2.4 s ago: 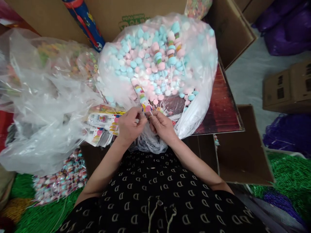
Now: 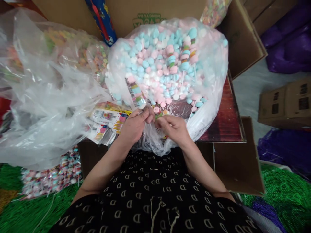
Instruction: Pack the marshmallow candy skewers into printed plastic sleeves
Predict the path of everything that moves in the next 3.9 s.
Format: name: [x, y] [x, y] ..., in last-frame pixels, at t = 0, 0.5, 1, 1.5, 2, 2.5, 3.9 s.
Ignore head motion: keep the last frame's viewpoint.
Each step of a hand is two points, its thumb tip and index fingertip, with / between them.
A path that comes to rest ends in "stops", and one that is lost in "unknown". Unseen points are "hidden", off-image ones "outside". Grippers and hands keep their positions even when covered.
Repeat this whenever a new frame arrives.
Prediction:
marshmallow candy skewer: [137, 95] [160, 110] [120, 91] [98, 96] [100, 97] [103, 98] [124, 98]
printed plastic sleeve: [136, 93] [162, 108] [120, 88] [97, 92] [99, 93] [102, 96] [125, 95]
left hand: [152, 106]/[151, 120] [157, 122]/[158, 125] [120, 106]/[120, 114] [103, 103]/[107, 113] [106, 103]/[109, 113] [108, 105]/[112, 114] [124, 107]/[125, 119]
right hand: [157, 118]/[155, 121] [150, 116]/[151, 111] [131, 106]/[130, 100] [133, 116]/[136, 116] [134, 115]/[135, 114] [134, 112]/[135, 116] [129, 113]/[130, 116]

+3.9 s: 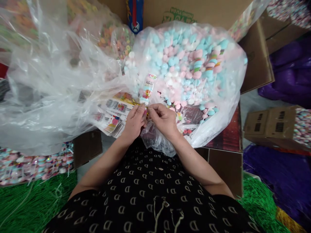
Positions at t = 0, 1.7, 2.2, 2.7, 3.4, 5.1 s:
marshmallow candy skewer: [147, 92] hidden [160, 94] [169, 84] [182, 119] hidden
printed plastic sleeve: [148, 89] hidden [161, 91] [169, 81] [186, 119] hidden
gold twist tie: [145, 107] [153, 105] [155, 108] [165, 107] hidden hidden
right hand: [148, 108]/[147, 112] [154, 107]/[151, 111] [156, 109]/[158, 113] [166, 105]/[168, 111] [175, 115]/[174, 118] [205, 125]/[201, 126]

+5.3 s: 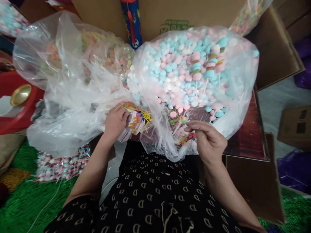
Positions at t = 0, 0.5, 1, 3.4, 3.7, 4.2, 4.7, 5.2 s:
marshmallow candy skewer: [196, 67] [196, 67] [196, 67] [196, 67] [196, 67] [196, 79] [195, 117] [192, 128]
printed plastic sleeve: [131, 118] [166, 119] [172, 128] [172, 116] [160, 113] [153, 109] [162, 117] [170, 125]
left hand: [127, 112]/[128, 116] [161, 124]/[161, 119] [168, 124]/[160, 131] [159, 113]/[156, 121] [155, 111]/[152, 115] [148, 108]/[145, 116] [156, 112]/[156, 116] [161, 120]/[160, 123]
right hand: [196, 128]/[190, 128] [169, 122]/[170, 127] [186, 121]/[185, 135] [192, 99]/[186, 110] [196, 88]/[194, 92] [209, 95]/[205, 100] [221, 126]/[216, 130] [217, 132]/[216, 132]

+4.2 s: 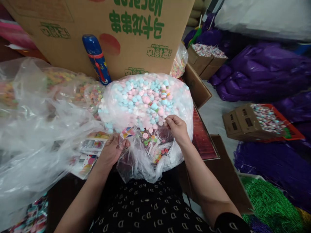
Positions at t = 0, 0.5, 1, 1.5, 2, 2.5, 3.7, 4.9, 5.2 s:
marshmallow candy skewer: [155, 107] [159, 137] [160, 146] [157, 149] [153, 151] [152, 148] [146, 124] [140, 121] [141, 121]
printed plastic sleeve: [124, 135] [134, 141] [142, 147] [145, 149] [146, 150] [149, 147] [142, 121] [137, 118] [138, 118]
left hand: [119, 137]/[119, 143] [126, 138]/[129, 141] [133, 144]/[134, 147] [137, 148]/[138, 146] [143, 156]/[143, 149] [147, 151]/[153, 146] [145, 140]/[144, 140] [148, 141]/[143, 149] [145, 134]/[142, 146]
right hand: [166, 118]/[166, 121] [177, 140]/[176, 144] [178, 145]/[178, 145] [175, 144]/[175, 147] [170, 148]/[169, 150] [167, 152]/[167, 159] [163, 147]/[156, 151] [153, 148]/[147, 151] [154, 146]/[148, 146]

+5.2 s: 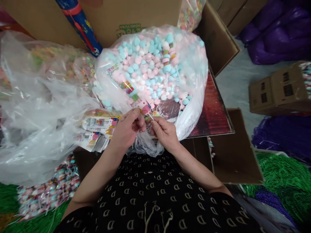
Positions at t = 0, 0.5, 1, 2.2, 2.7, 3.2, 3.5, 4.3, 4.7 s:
marshmallow candy skewer: [131, 92] [132, 95] [135, 94] [134, 95] [131, 99] [130, 101] [129, 103] [157, 110] [129, 107]
printed plastic sleeve: [129, 90] [130, 94] [134, 92] [133, 94] [131, 98] [129, 100] [127, 101] [159, 109] [130, 105]
left hand: [139, 108]/[138, 121] [151, 116]/[142, 123] [145, 114]/[141, 118] [144, 111]/[144, 119] [145, 113]/[146, 120] [143, 105]/[144, 100] [141, 105]/[144, 116] [153, 122]/[154, 122] [126, 119]/[127, 125]
right hand: [151, 121]/[146, 122] [149, 122]/[146, 124] [151, 119]/[145, 115] [151, 123]/[146, 127] [150, 122]/[144, 112] [148, 125]/[142, 116] [149, 125]/[144, 123] [146, 116]/[151, 107] [120, 110]/[124, 110]

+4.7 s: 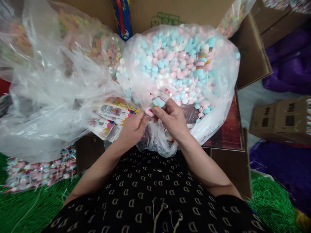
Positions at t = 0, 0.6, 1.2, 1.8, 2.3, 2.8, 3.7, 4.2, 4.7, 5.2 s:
marshmallow candy skewer: [158, 103] [114, 92] [124, 95] [123, 94] [135, 97] [139, 98] [151, 99] [149, 96] [150, 97] [151, 99]
printed plastic sleeve: [160, 101] [113, 89] [124, 92] [123, 91] [136, 94] [140, 94] [152, 97] [151, 92] [152, 94] [152, 96]
gold twist tie: hidden hidden hidden [139, 112] [134, 110] [142, 116] [146, 116] [147, 110] [149, 112] [149, 114]
left hand: [154, 116]/[149, 121] [117, 98]/[122, 110] [126, 102]/[129, 112] [125, 101]/[128, 111] [137, 106]/[135, 115] [138, 105]/[135, 115] [147, 111]/[146, 126] [146, 103]/[145, 116] [147, 104]/[148, 100] [133, 97]/[155, 115]
right hand: [151, 104]/[150, 104] [143, 111]/[142, 112] [145, 109]/[143, 109] [143, 114]/[142, 115] [142, 112]/[140, 113] [143, 112]/[140, 113] [145, 112]/[149, 117] [148, 110]/[145, 112] [152, 113]/[149, 117] [156, 112]/[153, 117]

